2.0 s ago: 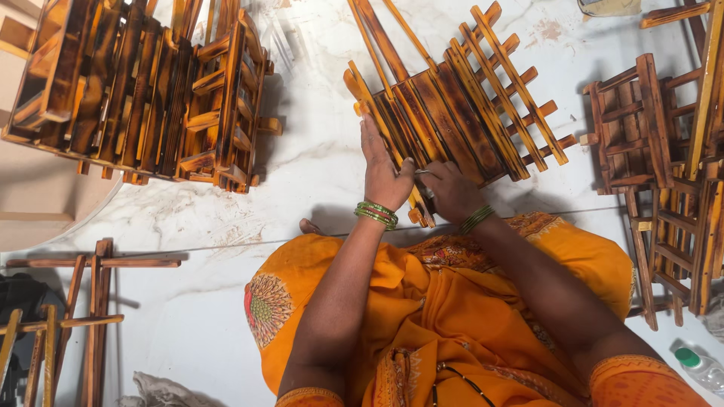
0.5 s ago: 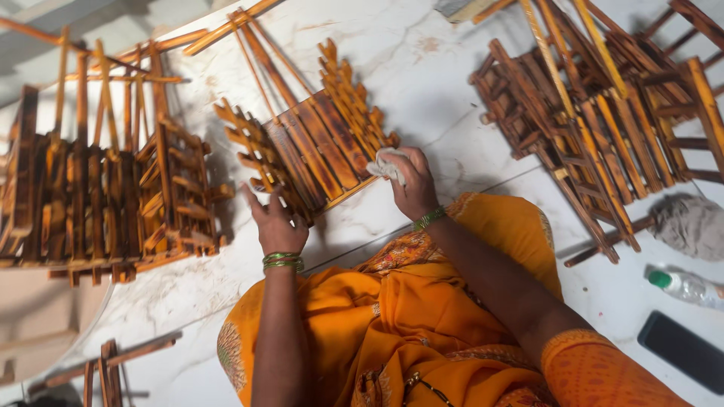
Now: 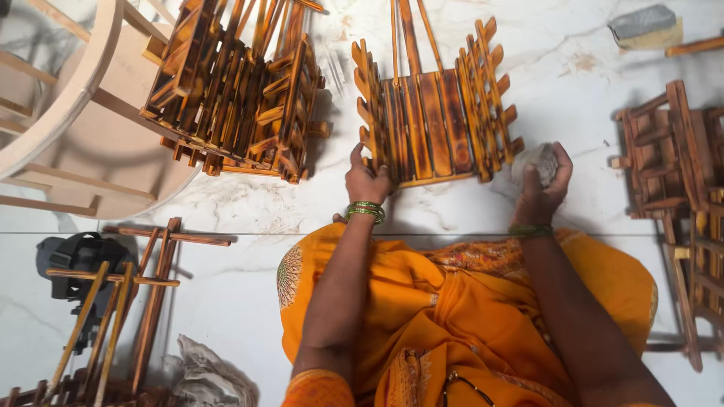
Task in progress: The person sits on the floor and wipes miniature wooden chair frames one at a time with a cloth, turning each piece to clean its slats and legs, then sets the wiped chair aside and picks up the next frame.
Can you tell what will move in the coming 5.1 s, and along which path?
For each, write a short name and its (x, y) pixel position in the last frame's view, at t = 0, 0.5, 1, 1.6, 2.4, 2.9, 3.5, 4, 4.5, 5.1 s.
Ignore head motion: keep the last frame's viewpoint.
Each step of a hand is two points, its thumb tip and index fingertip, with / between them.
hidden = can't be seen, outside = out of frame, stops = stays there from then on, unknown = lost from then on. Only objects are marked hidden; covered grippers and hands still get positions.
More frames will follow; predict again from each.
large glossy slatted wooden frame: (428, 124) (381, 135) (380, 126) (378, 122) (373, 130) (373, 130) (373, 130) (373, 130) (373, 130) (382, 140)
small wooden frame with ladder sides: (704, 266) (704, 266) (704, 266) (704, 266) outside (715, 136) (544, 175) (538, 179) stops
small whitish wiping cloth: (535, 165) (455, 195) (473, 192) (499, 187) outside outside (505, 144) (479, 144) (484, 142) (458, 150)
left hand: (381, 166)/(358, 145) (315, 157)/(301, 144) (444, 196)/(449, 168) (424, 172)/(431, 167) (419, 175)/(440, 161) (420, 178)/(447, 158) (442, 182)/(456, 167) (361, 147)/(361, 144) (330, 161)/(305, 164) (335, 170)/(304, 162)
right hand: (529, 167)/(553, 144) (449, 205)/(454, 171) (418, 212)/(414, 191) (515, 186)/(498, 180) outside (665, 136)/(697, 138) (491, 153)/(517, 138) (459, 141)/(482, 136) (470, 137)/(470, 130) (438, 162)/(458, 139)

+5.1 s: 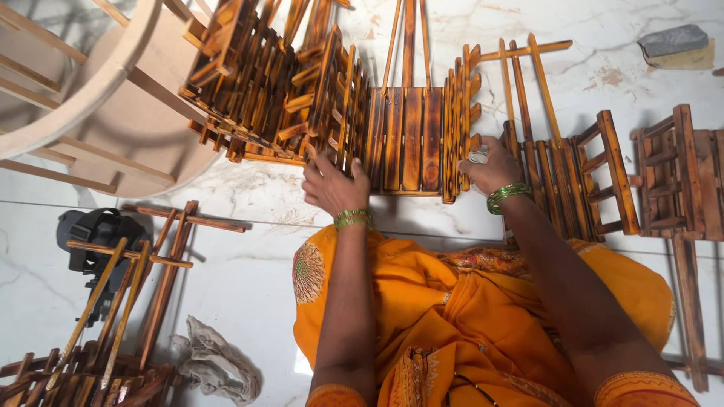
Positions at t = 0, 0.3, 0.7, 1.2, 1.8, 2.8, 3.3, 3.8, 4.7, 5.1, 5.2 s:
large glossy slatted wooden frame: (407, 138) (410, 142) (417, 148) (455, 121) (68, 336) (173, 351) (208, 333) (200, 335) (207, 356) (219, 400) (219, 405)
small whitish wiping cloth: (478, 155) (481, 176) (501, 186) (603, 192) (374, 322) (297, 378) (311, 368) (314, 374) (459, 243) (451, 248) (443, 249)
left hand: (355, 165)/(326, 155) (351, 162)/(333, 139) (362, 168)/(350, 141) (382, 170)/(367, 129) outside outside outside (166, 370)/outside (172, 200)/(177, 204) (162, 255)/(168, 260) (154, 260)/(162, 268)
right hand: (458, 165)/(479, 143) (462, 179)/(474, 154) (483, 196)/(490, 162) (568, 199)/(591, 146) (349, 331)/(340, 267) outside/(273, 347) (312, 388)/(299, 355) (318, 399)/(287, 365) (451, 234)/(441, 216) (441, 240)/(430, 223) (428, 241)/(420, 223)

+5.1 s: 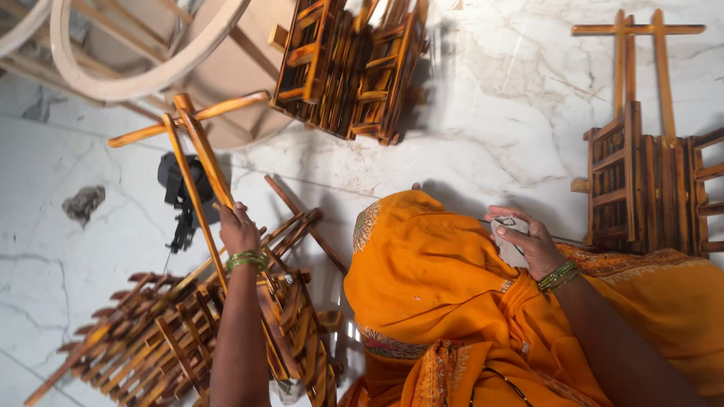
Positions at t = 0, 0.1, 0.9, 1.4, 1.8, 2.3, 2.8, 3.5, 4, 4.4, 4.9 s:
large glossy slatted wooden frame: (269, 333) (268, 338) (249, 366) (238, 358) (244, 348) (254, 336) (328, 217) stops
small wooden frame with ladder sides: (656, 192) (656, 192) (656, 192) (656, 192) (656, 192) (656, 192) (650, 184) (552, 181) (546, 191) (553, 189) (558, 189)
small whitish wiping cloth: (510, 240) (501, 240) (500, 228) (498, 234) (496, 229) (528, 206) (524, 206) (518, 205) (520, 187) (517, 162) (534, 185)
left hand: (236, 202)/(240, 208) (229, 205)/(235, 213) (286, 249)/(283, 250) (268, 225)/(263, 230) (231, 210)/(230, 218) (248, 203)/(224, 200) (370, 197)/(352, 171) (507, 187)/(484, 160) (503, 177)/(488, 154) (510, 171)/(497, 148) (518, 171)/(502, 149)
right hand: (500, 230)/(491, 211) (486, 228)/(480, 210) (481, 222)/(476, 206) (483, 227)/(477, 211) (481, 228)/(477, 214) (510, 210)/(508, 192) (595, 202)/(626, 193) (508, 207)/(520, 182) (528, 212)/(518, 199) (516, 180)/(517, 172) (546, 201)/(538, 174)

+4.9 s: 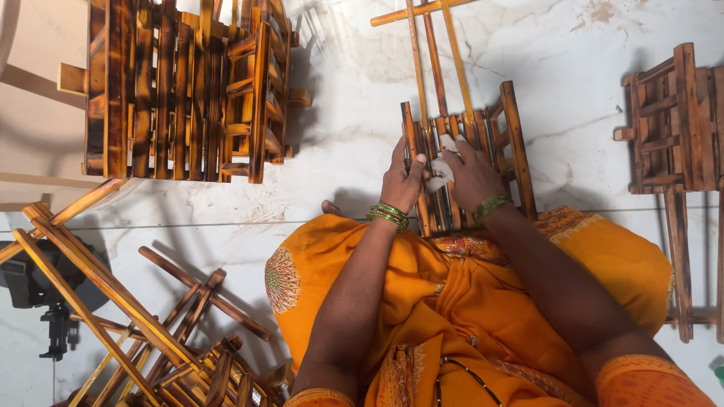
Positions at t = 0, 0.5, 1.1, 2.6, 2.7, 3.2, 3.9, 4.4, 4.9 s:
small wooden frame with ladder sides: (464, 167) (464, 176) (463, 177) (461, 170) (462, 165) (465, 173) (460, 176) (463, 174) (450, 131)
small whitish wiping cloth: (442, 165) (450, 170) (434, 168) (425, 168) (426, 221) (516, 130) (510, 150) (510, 180) (506, 132)
left hand: (424, 157)/(404, 135) (426, 165)/(409, 139) (423, 171)/(409, 140) (404, 136)/(410, 133) (407, 138)/(411, 136) (423, 159)/(410, 137) (421, 162)/(413, 143) (434, 188)/(402, 154) (413, 154)/(392, 127)
right hand: (456, 179)/(443, 153) (474, 179)/(462, 155) (447, 189)/(437, 165) (435, 179)/(422, 173) (446, 229)/(429, 223) (531, 148)/(506, 136) (512, 165)/(510, 150) (509, 190)/(508, 170) (510, 141)/(513, 120)

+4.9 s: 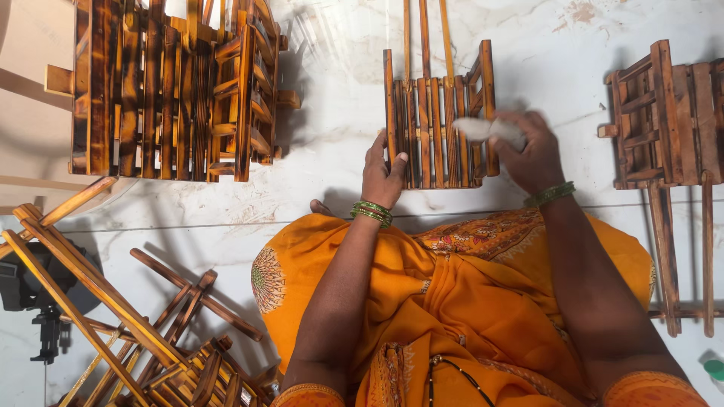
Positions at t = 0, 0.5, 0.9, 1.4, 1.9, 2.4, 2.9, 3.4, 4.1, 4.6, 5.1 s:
small wooden frame with ladder sides: (438, 130) (443, 125) (444, 121) (449, 129) (437, 133) (430, 136) (396, 139) (409, 133) (395, 124) (395, 122) (389, 119)
small whitish wiping cloth: (491, 130) (419, 176) (433, 172) (444, 179) (494, 130) (530, 132) (464, 171) (505, 123) (467, 117) (483, 100) (465, 114)
left hand: (402, 154)/(381, 128) (410, 158)/(392, 128) (413, 158)/(393, 128) (418, 161)/(398, 128) (403, 160)/(383, 131) (391, 158)/(368, 130) (449, 192)/(429, 144) (434, 193)/(433, 153) (420, 171)/(415, 146) (420, 170)/(414, 145) (417, 167)/(408, 144)
right hand: (495, 139)/(497, 118) (429, 188)/(416, 181) (454, 175)/(442, 150) (460, 187)/(455, 174) (512, 127)/(510, 123) (522, 131)/(528, 120) (463, 185)/(451, 151) (495, 125)/(506, 107) (456, 131)/(467, 108) (467, 109)/(485, 88) (454, 124)/(465, 102)

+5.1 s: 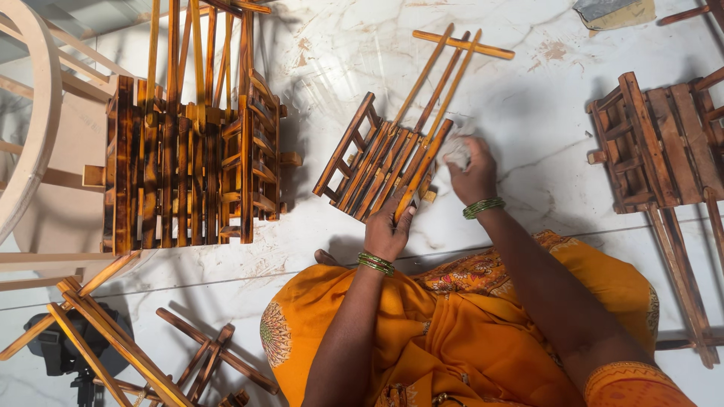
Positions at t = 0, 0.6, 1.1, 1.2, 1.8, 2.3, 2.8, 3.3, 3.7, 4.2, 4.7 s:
small wooden frame with ladder sides: (382, 167) (381, 170) (379, 167) (379, 167) (380, 167) (379, 168) (391, 172) (390, 171) (388, 172) (382, 169) (418, 169)
small whitish wiping cloth: (457, 154) (437, 181) (426, 193) (425, 191) (422, 216) (441, 195) (458, 171) (462, 167) (457, 174) (460, 161) (471, 155)
left hand: (414, 209)/(404, 188) (411, 206)/(401, 186) (408, 205)/(399, 186) (407, 204)/(398, 186) (409, 205)/(399, 187) (410, 207)/(400, 189) (423, 222)/(415, 196) (422, 216)/(414, 194) (419, 216)/(411, 195) (406, 205)/(399, 184) (365, 195)/(377, 179)
right hand: (447, 164)/(455, 143) (436, 193)/(440, 170) (420, 207)/(421, 192) (418, 205)/(420, 192) (432, 231)/(427, 215) (441, 206)/(436, 194) (455, 181)/(456, 167) (455, 174)/(461, 160) (452, 183)/(454, 174) (467, 162)/(475, 150) (469, 164)/(470, 145)

